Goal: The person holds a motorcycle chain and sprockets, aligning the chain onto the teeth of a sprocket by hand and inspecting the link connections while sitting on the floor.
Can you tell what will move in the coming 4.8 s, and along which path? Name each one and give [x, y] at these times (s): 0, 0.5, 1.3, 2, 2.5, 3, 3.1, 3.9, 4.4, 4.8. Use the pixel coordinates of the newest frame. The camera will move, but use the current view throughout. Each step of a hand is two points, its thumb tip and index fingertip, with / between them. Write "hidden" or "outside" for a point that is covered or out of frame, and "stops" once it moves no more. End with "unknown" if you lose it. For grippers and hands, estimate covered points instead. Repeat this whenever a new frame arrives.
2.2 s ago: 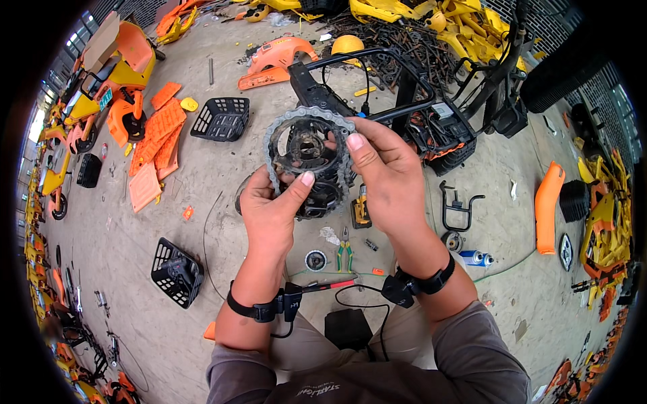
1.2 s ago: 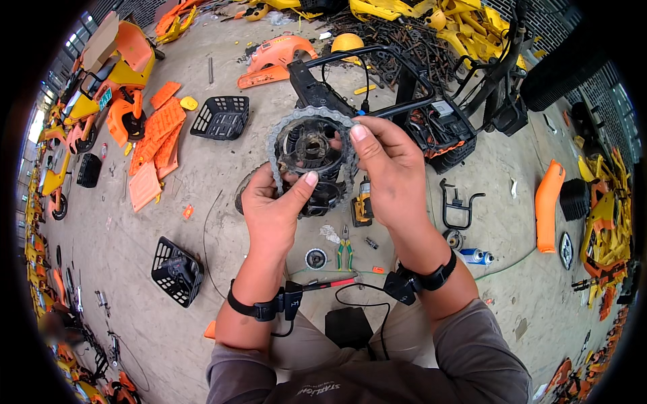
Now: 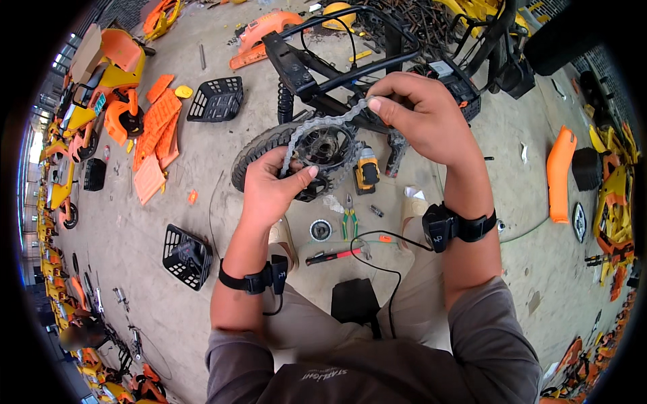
gray metal roller chain: [323, 121] [343, 186] [354, 203] [345, 177] [330, 176] [310, 190] [312, 192] [312, 191] [316, 186] [316, 183]
black toothed sprocket: [323, 147] [349, 202] [367, 221] stops
black toothed sprocket: [332, 151] [369, 202] [384, 211] stops
left hand: [314, 173]/[305, 164] [352, 211]/[349, 203] [349, 214]/[349, 210] [348, 193]/[353, 179] [331, 177]/[333, 170] [318, 195]/[311, 180] [318, 197]/[310, 182] [306, 200]/[305, 181] [310, 195]/[306, 182] [314, 192]/[307, 176]
right hand: [376, 105]/[377, 101] [361, 163]/[364, 159] [379, 180]/[381, 175] [359, 172]/[359, 166] [348, 168]/[348, 163] [331, 186]/[327, 177] [333, 189]/[327, 179] [325, 200]/[326, 183] [332, 190]/[330, 176] [336, 183]/[332, 171]

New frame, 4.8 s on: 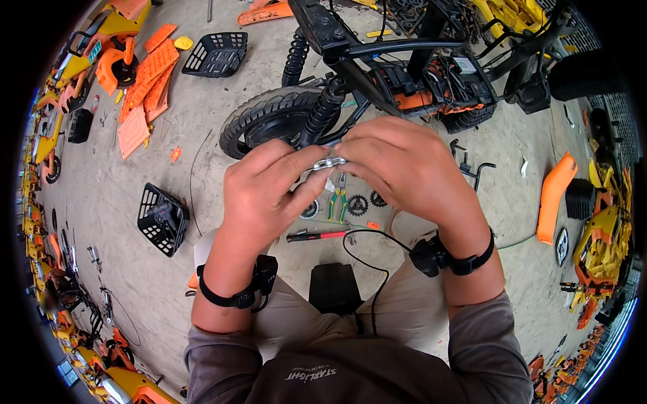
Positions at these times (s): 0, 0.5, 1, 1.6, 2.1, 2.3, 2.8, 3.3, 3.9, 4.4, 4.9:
gray metal roller chain: [328, 163] [331, 148] [329, 140] [337, 150] [338, 163] [342, 167] [333, 153] [330, 141] stops
left hand: [322, 173]/[318, 153] [322, 158]/[324, 135] [319, 154]/[318, 138] [326, 164]/[326, 153] [325, 174]/[328, 162] [328, 179]/[331, 166] [325, 164]/[321, 154] [316, 151]/[315, 142] [308, 153]/[317, 137] [315, 147]/[319, 137] [317, 148]/[321, 139]
right hand: [352, 167]/[352, 152] [359, 152]/[353, 139] [348, 147]/[346, 130] [350, 155]/[346, 142] [350, 166]/[349, 155] [354, 167]/[355, 160] [353, 162]/[351, 150] [354, 148]/[347, 136] [349, 149]/[347, 140] stops

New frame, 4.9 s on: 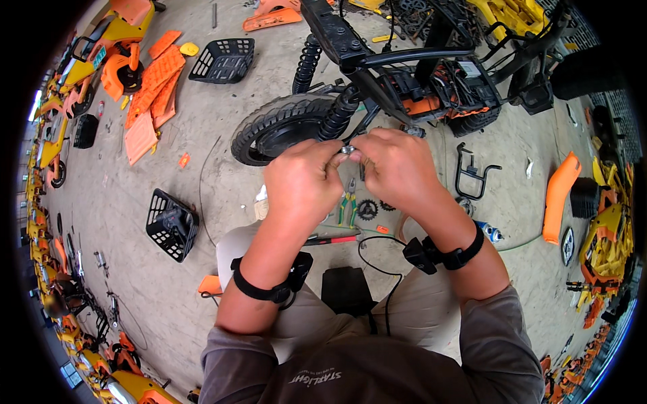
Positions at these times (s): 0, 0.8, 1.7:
gray metal roller chain: [348, 149] [357, 157] [320, 156]
left hand: [338, 156]/[342, 147] [344, 166]/[341, 154] [322, 162]/[314, 153]
right hand: [369, 157]/[367, 152] [370, 163]/[370, 145] [366, 186]/[359, 165]

